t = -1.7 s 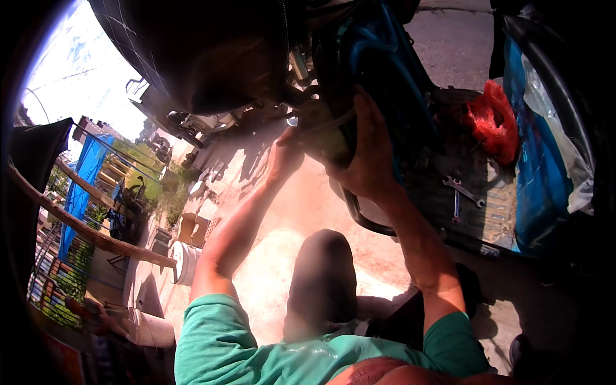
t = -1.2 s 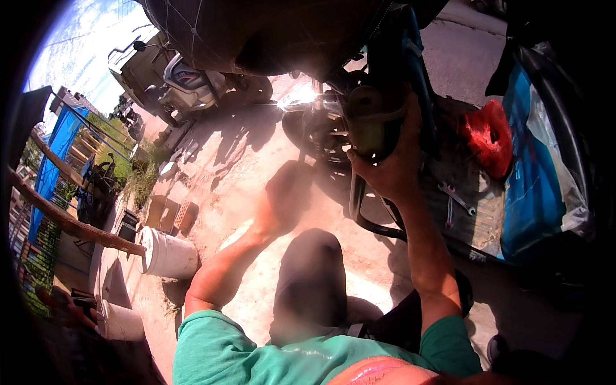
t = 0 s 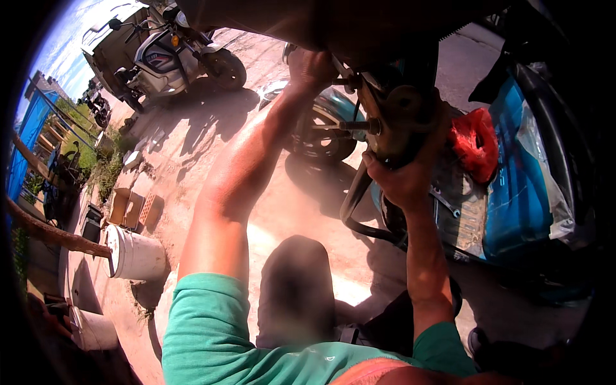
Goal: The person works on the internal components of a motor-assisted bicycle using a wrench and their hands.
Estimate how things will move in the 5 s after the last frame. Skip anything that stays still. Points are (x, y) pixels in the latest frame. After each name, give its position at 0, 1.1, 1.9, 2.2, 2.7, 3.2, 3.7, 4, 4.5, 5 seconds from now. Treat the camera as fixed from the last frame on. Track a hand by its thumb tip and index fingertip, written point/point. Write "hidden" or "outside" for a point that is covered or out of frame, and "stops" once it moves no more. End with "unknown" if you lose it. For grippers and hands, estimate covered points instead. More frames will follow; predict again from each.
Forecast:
large open-end steel wrench: hidden (298, 201) (319, 203) (313, 205) (303, 194) (327, 167) stops
left hand: (341, 61)/(343, 47) (316, 123)/(326, 123) (320, 139)/(320, 129) (320, 126)/(329, 129) (327, 134)/(337, 115) (381, 176)/(383, 150) (359, 144)/(374, 154) (358, 144)/(375, 156) (358, 142)/(377, 154) (366, 150)/(382, 151)
right hand: (370, 156)/(441, 97) (368, 140)/(430, 94) (369, 147)/(426, 105) (357, 150)/(436, 100) (363, 149)/(433, 92) (368, 155)/(447, 100) (369, 151)/(448, 95) (370, 151)/(450, 97) (370, 152)/(449, 96) (395, 245)/(407, 130)

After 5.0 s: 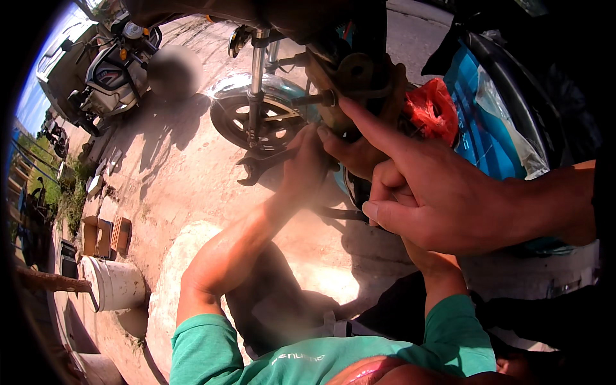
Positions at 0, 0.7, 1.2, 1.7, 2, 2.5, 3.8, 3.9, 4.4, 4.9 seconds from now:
left hand: (320, 129)/(337, 128) (318, 124)/(339, 126) (307, 125)/(328, 129) (331, 146)/(321, 129) (309, 129)/(316, 124) (314, 134)/(321, 128) (311, 135)/(308, 126) (314, 137)/(312, 127) (316, 135)/(328, 128) (317, 136)/(323, 126)
right hand: (367, 215)/(359, 95) (356, 222)/(348, 118) (390, 205)/(366, 120) (323, 130)/(397, 61) (325, 126)/(393, 61) (324, 128)/(392, 61) (320, 124)/(385, 58) (320, 127)/(384, 58) (321, 128)/(396, 61) (325, 129)/(394, 63)

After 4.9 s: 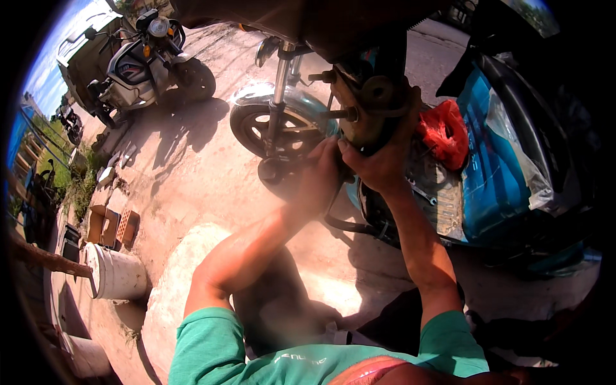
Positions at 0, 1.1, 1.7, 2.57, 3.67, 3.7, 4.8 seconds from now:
large open-end steel wrench: (296, 166) (269, 171) (272, 174) (264, 182) (281, 173) (283, 172) (304, 130)
left hand: (333, 149)/(339, 139) (315, 160)/(311, 144) (311, 146)/(305, 126) (293, 151)/(295, 137) (323, 144)/(327, 136) (328, 142)/(333, 132) (360, 113)/(375, 102)
right hand: (343, 142)/(409, 83) (333, 138)/(389, 80) (342, 123)/(383, 75) (347, 120)/(382, 70) (390, 117)/(399, 81) (397, 120)/(402, 86) (425, 133)/(435, 115)

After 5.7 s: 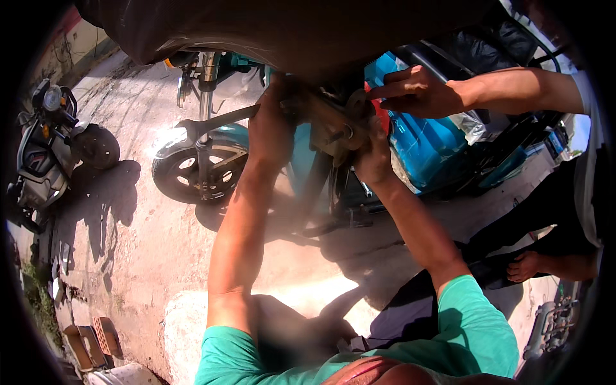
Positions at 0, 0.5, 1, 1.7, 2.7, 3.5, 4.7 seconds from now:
large open-end steel wrench: (236, 116) hidden hidden hidden hidden (241, 129) (235, 151)
left hand: (281, 86)/(300, 83) (285, 116)/(274, 81) (280, 120)/(275, 88) (285, 110)/(275, 79) (287, 112)/(287, 93) (274, 106)/(272, 83) (297, 130)/(289, 112)
right hand: (377, 117)/(345, 101) (325, 125)/(323, 91) (331, 124)/(330, 87) (334, 126)/(336, 87) (337, 125)/(333, 87) (334, 121)/(334, 87) (341, 117)/(333, 86)

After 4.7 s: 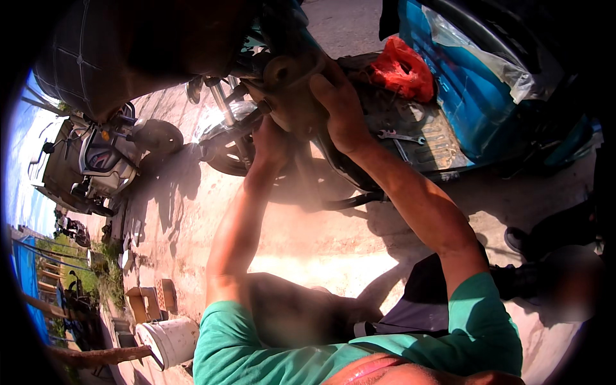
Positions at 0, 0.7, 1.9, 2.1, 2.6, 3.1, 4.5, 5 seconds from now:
large open-end steel wrench: (236, 133) (308, 198) (321, 175) (323, 173) (356, 181) (363, 182) (355, 173) (346, 166)
left hand: (293, 103)/(288, 85) (358, 174)/(357, 201) (352, 158)/(351, 184) (361, 169)/(357, 189) (378, 180)/(366, 185) (381, 183)/(367, 185) (373, 178)/(361, 183) (364, 167)/(354, 175)
right hand: (306, 84)/(307, 52) (292, 107)/(298, 53) (294, 107)/(299, 51) (294, 106)/(297, 54) (298, 109)/(289, 76) (303, 104)/(301, 59) (303, 102)/(306, 54) (298, 102)/(302, 55)

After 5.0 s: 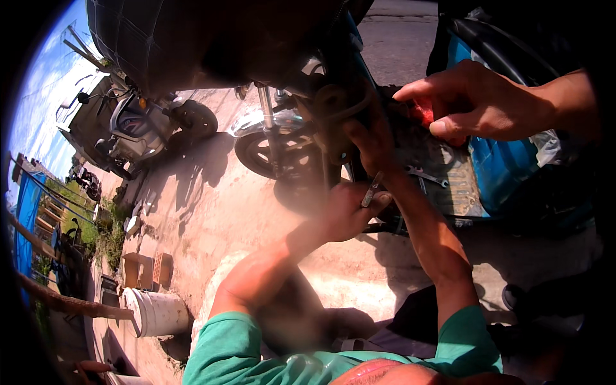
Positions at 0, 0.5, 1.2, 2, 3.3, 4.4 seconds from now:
large open-end steel wrench: (370, 194) (286, 165) (298, 142) (293, 142) (231, 114) (234, 117)
left hand: (385, 199)/(375, 204) (300, 158)/(308, 157) (312, 149)/(300, 136) (309, 134)/(311, 121) (165, 105)/(203, 84) (168, 111)/(199, 107)
right hand: (340, 126)/(351, 80) (341, 124)/(346, 85) (324, 147)/(358, 69) (329, 145)/(356, 72) (320, 148)/(358, 72) (315, 148)/(357, 70)

